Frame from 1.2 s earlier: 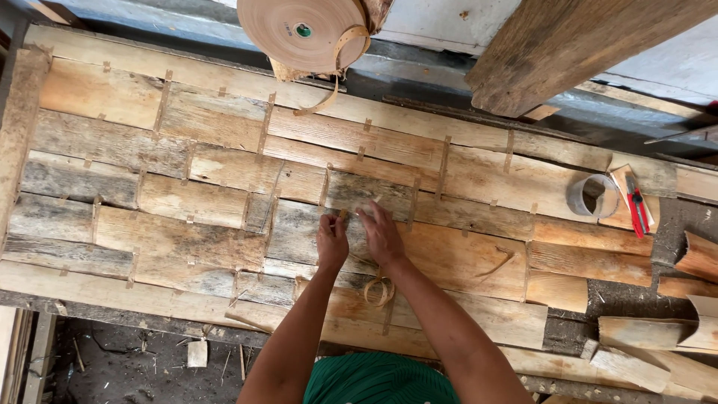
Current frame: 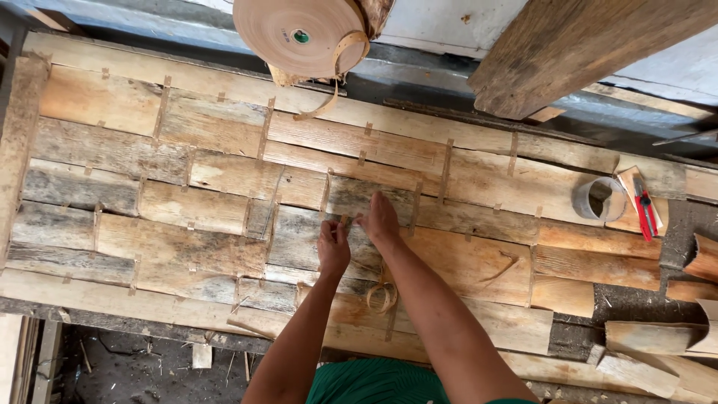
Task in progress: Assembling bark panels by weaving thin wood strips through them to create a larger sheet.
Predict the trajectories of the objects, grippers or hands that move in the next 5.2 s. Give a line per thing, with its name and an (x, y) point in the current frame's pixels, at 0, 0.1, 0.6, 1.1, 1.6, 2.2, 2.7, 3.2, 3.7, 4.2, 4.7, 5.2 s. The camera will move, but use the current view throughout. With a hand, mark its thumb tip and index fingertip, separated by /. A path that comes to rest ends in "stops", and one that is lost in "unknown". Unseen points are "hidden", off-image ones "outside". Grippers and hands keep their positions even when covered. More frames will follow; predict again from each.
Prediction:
curled strip of brown paper tape: (381, 293) (381, 294) (381, 294) (383, 296) (382, 296) (389, 286) (410, 298) (453, 327) (502, 375) (492, 372) (495, 348) (503, 324)
left hand: (341, 223)/(338, 227) (340, 222)/(338, 227) (343, 221)/(343, 223) (343, 220)/(343, 222) (342, 219)/(342, 221) (381, 254)/(381, 249) (405, 292)/(400, 278) (453, 335)/(447, 320) (500, 379)/(495, 360) (492, 353)/(489, 349) (498, 352)/(493, 334) (502, 346)/(501, 321)
right hand: (352, 219)/(371, 205) (353, 221)/(372, 207) (355, 218)/(373, 207) (355, 218)/(375, 208) (354, 222)/(374, 201) (404, 246)/(403, 244) (420, 289)/(425, 286) (462, 328)/(470, 323) (514, 381)/(519, 374) (511, 380)/(517, 370) (500, 348)/(506, 337) (498, 327)/(504, 317)

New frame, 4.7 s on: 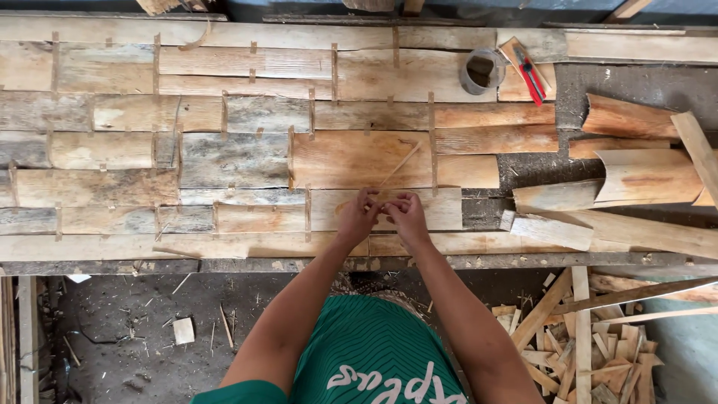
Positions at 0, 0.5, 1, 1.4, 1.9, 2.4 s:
curled strip of brown paper tape: (383, 204) (391, 186) (383, 185) (386, 182) (352, 187) (351, 183)
left hand: (381, 203)/(377, 192) (385, 198)/(384, 180) (348, 191)/(343, 192) (352, 174)/(349, 164) (394, 186)/(389, 190) (431, 170)/(427, 173)
right hand: (387, 204)/(395, 196) (392, 194)/(400, 187) (426, 175)/(441, 173) (403, 173)/(414, 165) (406, 177)/(413, 168) (454, 173)/(457, 166)

